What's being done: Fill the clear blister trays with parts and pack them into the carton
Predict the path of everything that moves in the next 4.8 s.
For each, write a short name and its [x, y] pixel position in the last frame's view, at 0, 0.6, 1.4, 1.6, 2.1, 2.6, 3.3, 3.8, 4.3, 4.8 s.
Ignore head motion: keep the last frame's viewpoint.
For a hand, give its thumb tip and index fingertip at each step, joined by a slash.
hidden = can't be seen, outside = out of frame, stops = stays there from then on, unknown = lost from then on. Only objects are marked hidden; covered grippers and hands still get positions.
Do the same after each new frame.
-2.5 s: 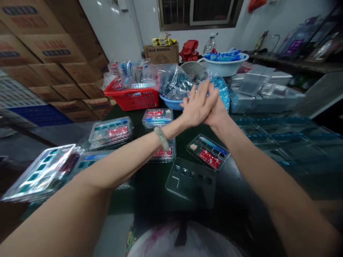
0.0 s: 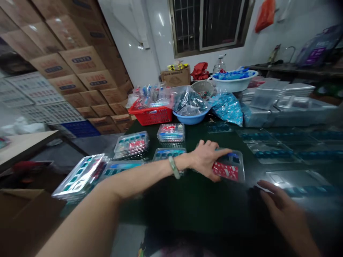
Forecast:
clear blister tray with red card and blue pen: [227, 166] [172, 160] [170, 158] stops
clear blister lid with teal pieces: [227, 163] [172, 158] [170, 156] stops
clear blister tray with red card and light blue pen: [171, 132] [171, 132] [171, 132] [171, 132] [188, 140] [211, 201] [205, 201] stops
clear blister lid with teal pieces: [219, 128] [219, 128] [215, 134] [214, 146] [225, 153] [231, 155] [231, 165] [227, 160] [219, 183] [211, 199]
left hand: [219, 180]/[231, 149] [172, 177]/[181, 146] [166, 140]/[171, 121] [170, 140]/[178, 122] [183, 154]/[193, 127] [208, 226]/[217, 182] [210, 168]/[213, 168] [207, 163]/[212, 161] [198, 176]/[201, 171] [197, 181]/[199, 177]
right hand: [263, 193]/[261, 183] [237, 183]/[235, 175] [220, 144]/[217, 141] [222, 155]/[218, 156] [227, 163]/[225, 166] [233, 163]/[231, 167] [248, 182]/[247, 168] [256, 185]/[261, 170] [249, 194]/[245, 183] [236, 199]/[233, 194]

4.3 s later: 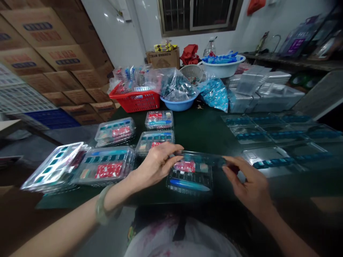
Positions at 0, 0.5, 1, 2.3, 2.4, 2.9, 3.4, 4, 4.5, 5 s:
clear blister tray with red card and light blue pen: [190, 176] [190, 176] [190, 176] [190, 176] [190, 176] [190, 176] [193, 179] [198, 183] [153, 146] [160, 144]
clear blister lid with teal pieces: [200, 160] [193, 176] [195, 152] [184, 180] [185, 179] [185, 179] [192, 177] [197, 183] [152, 144] [160, 142]
left hand: [181, 156]/[185, 151] [181, 161]/[183, 159] [197, 152]/[201, 149] [171, 199]/[163, 208] [173, 204]/[164, 205] [178, 200]/[170, 187] [200, 216]/[193, 167] [201, 215]/[208, 175] [150, 156]/[161, 127] [158, 160]/[167, 130]
right hand: [226, 168]/[223, 159] [215, 173]/[213, 170] [213, 153]/[204, 140] [193, 162]/[190, 159] [193, 162]/[190, 158] [189, 162]/[184, 159] [197, 162]/[193, 161] [214, 166]/[211, 159] [212, 164]/[209, 159] [210, 162]/[207, 159]

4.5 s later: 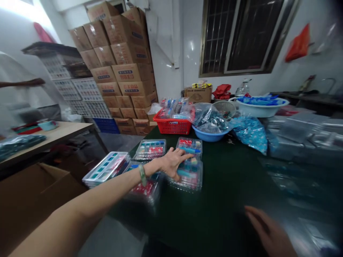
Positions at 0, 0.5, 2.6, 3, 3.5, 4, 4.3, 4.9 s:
clear blister tray with red card and light blue pen: [186, 172] [192, 171] [189, 164] stops
clear blister lid with teal pieces: [186, 170] [191, 170] [189, 163] stops
clear blister tray with red card and blue-capped pen: [189, 146] [189, 146] [244, 194] [229, 225] [226, 224] [227, 221] [228, 220] [229, 219]
clear blister lid with teal pieces: hidden hidden [325, 255] [315, 245] [254, 189] stops
left hand: [181, 181]/[196, 155] [187, 188]/[200, 158] [238, 215]/[271, 190] outside/[256, 214] outside/[243, 214] [256, 256]/[254, 218] outside/[257, 216] [242, 256]/[256, 213]
right hand: [251, 218]/[246, 209] [248, 214]/[243, 207] outside outside [270, 218]/[259, 216] [268, 242]/[258, 224] [268, 245]/[259, 225] [264, 252]/[260, 217]

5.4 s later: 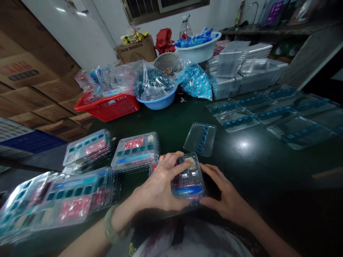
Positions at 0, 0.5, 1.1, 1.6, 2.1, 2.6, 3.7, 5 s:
clear blister tray with red card and blue-capped pen: [178, 179] [178, 178] [173, 168] [162, 161] [171, 174] [170, 180] [164, 194] [163, 197]
left hand: [191, 201]/[194, 162] [191, 201]/[194, 161] [183, 189]/[185, 151] [165, 185]/[168, 143] [173, 197]/[174, 152] [179, 201]/[183, 162] [178, 172]/[179, 167] [170, 172]/[177, 167]
right hand: [202, 200]/[201, 166] [201, 196]/[201, 166] [203, 193]/[202, 168] [196, 163]/[187, 157] [191, 165]/[183, 162] [192, 174]/[189, 169] [184, 183]/[183, 178] [180, 185]/[178, 180]

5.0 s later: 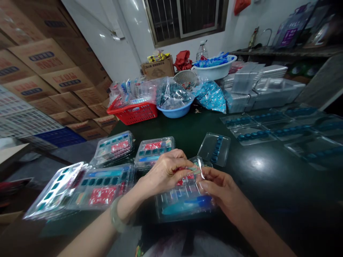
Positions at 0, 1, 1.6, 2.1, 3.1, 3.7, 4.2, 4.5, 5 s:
clear blister tray with red card and blue-capped pen: [185, 191] [185, 192] [185, 190] [185, 188] [189, 175] [186, 169] [183, 164] [176, 177] [177, 200]
left hand: [192, 170]/[198, 167] [191, 173]/[189, 174] [192, 169]/[186, 173] [191, 170]/[187, 173] [205, 207]/[200, 148] [188, 188]/[196, 148] [184, 183]/[191, 145] [177, 196]/[186, 156] [177, 227]/[194, 182]
right hand: [201, 183]/[198, 179] [197, 180]/[194, 181] [194, 181]/[194, 183] [195, 177]/[193, 178] [205, 170]/[204, 166] [232, 184]/[227, 175] [226, 185]/[218, 173] [212, 164]/[206, 162] [208, 162]/[208, 168]

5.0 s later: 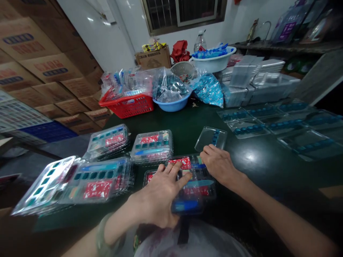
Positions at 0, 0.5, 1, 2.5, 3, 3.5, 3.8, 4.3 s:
right hand: [205, 155]/[204, 161] [203, 154]/[200, 156] [204, 155]/[202, 158] [206, 156]/[206, 160] [205, 160]/[203, 160] [205, 159]/[203, 163] [205, 161]/[204, 165] [212, 168]/[207, 169]

